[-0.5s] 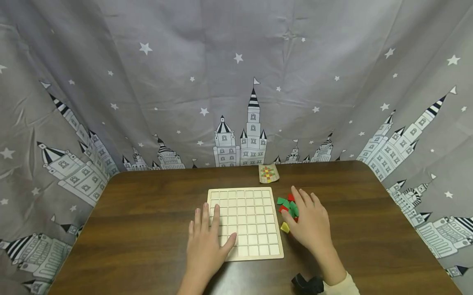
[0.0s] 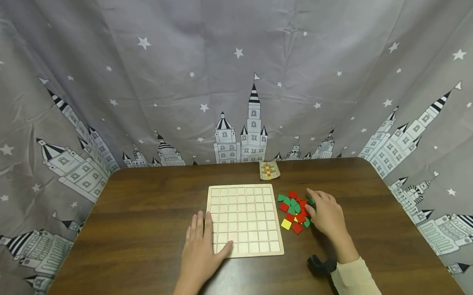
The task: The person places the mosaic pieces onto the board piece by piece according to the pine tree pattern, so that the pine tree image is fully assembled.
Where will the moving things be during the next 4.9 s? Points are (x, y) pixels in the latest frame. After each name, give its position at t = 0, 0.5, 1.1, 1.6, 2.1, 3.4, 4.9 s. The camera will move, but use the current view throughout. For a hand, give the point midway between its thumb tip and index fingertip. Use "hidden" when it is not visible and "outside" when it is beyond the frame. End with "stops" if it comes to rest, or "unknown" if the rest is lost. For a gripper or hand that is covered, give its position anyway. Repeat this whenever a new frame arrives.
red triangle mosaic piece: hidden hidden hidden (300, 196) (300, 195) (276, 184) (244, 186)
right hand: (297, 197) (293, 199) (289, 195) (287, 195) (286, 196) (263, 185) (231, 189)

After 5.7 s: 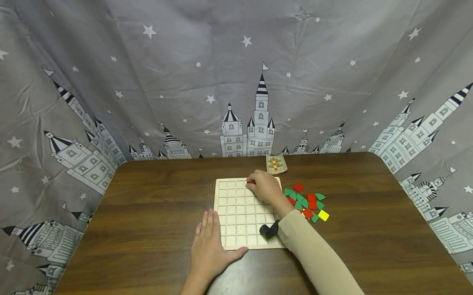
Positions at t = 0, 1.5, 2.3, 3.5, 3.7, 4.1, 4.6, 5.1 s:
green quarter-circle mosaic piece: (320, 197) (320, 197) (320, 197) (321, 195) (321, 196) (313, 190) (271, 188) (244, 188)
right hand: (237, 185) (273, 184) (309, 195) (310, 196) (310, 196) (302, 191) (260, 190) (234, 190)

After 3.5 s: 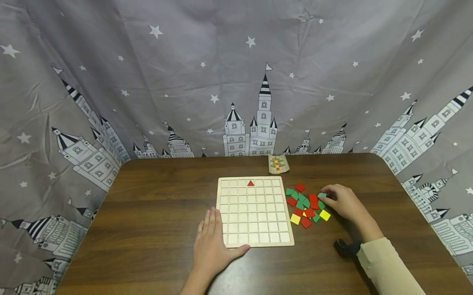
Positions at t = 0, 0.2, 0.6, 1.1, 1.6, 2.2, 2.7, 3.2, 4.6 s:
green quarter-circle mosaic piece: (322, 195) (322, 196) (314, 190) (273, 187) (246, 187) (242, 190) stops
right hand: (311, 196) (311, 196) (303, 191) (261, 189) (236, 189) (231, 191) stops

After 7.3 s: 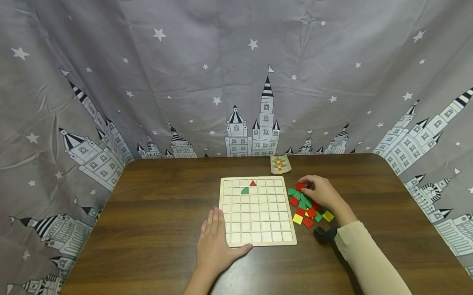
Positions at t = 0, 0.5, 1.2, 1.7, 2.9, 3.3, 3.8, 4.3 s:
red square mosaic piece: (302, 186) (301, 185) (276, 181) (257, 186) (254, 189) stops
right hand: (291, 186) (289, 185) (264, 182) (245, 186) (242, 190) stops

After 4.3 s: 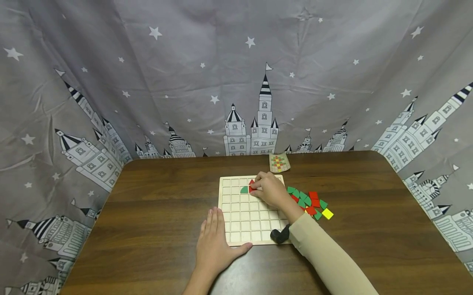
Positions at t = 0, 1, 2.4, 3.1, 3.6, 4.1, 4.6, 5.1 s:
right hand: (241, 191) (242, 191) (284, 187) (281, 188) stops

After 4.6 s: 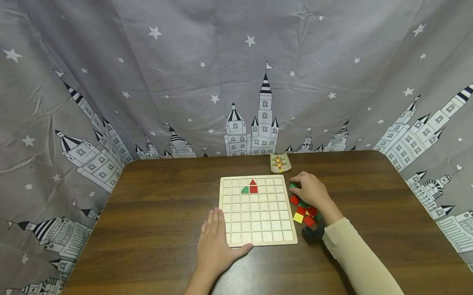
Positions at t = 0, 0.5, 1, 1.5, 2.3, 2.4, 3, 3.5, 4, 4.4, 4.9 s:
green quarter-circle mosaic piece: (293, 186) (293, 186) (290, 182) (269, 187) (262, 188) stops
right hand: (281, 185) (279, 186) (276, 183) (256, 188) (249, 189) (249, 190) (250, 190) (250, 190) (250, 190) (253, 191) (265, 191)

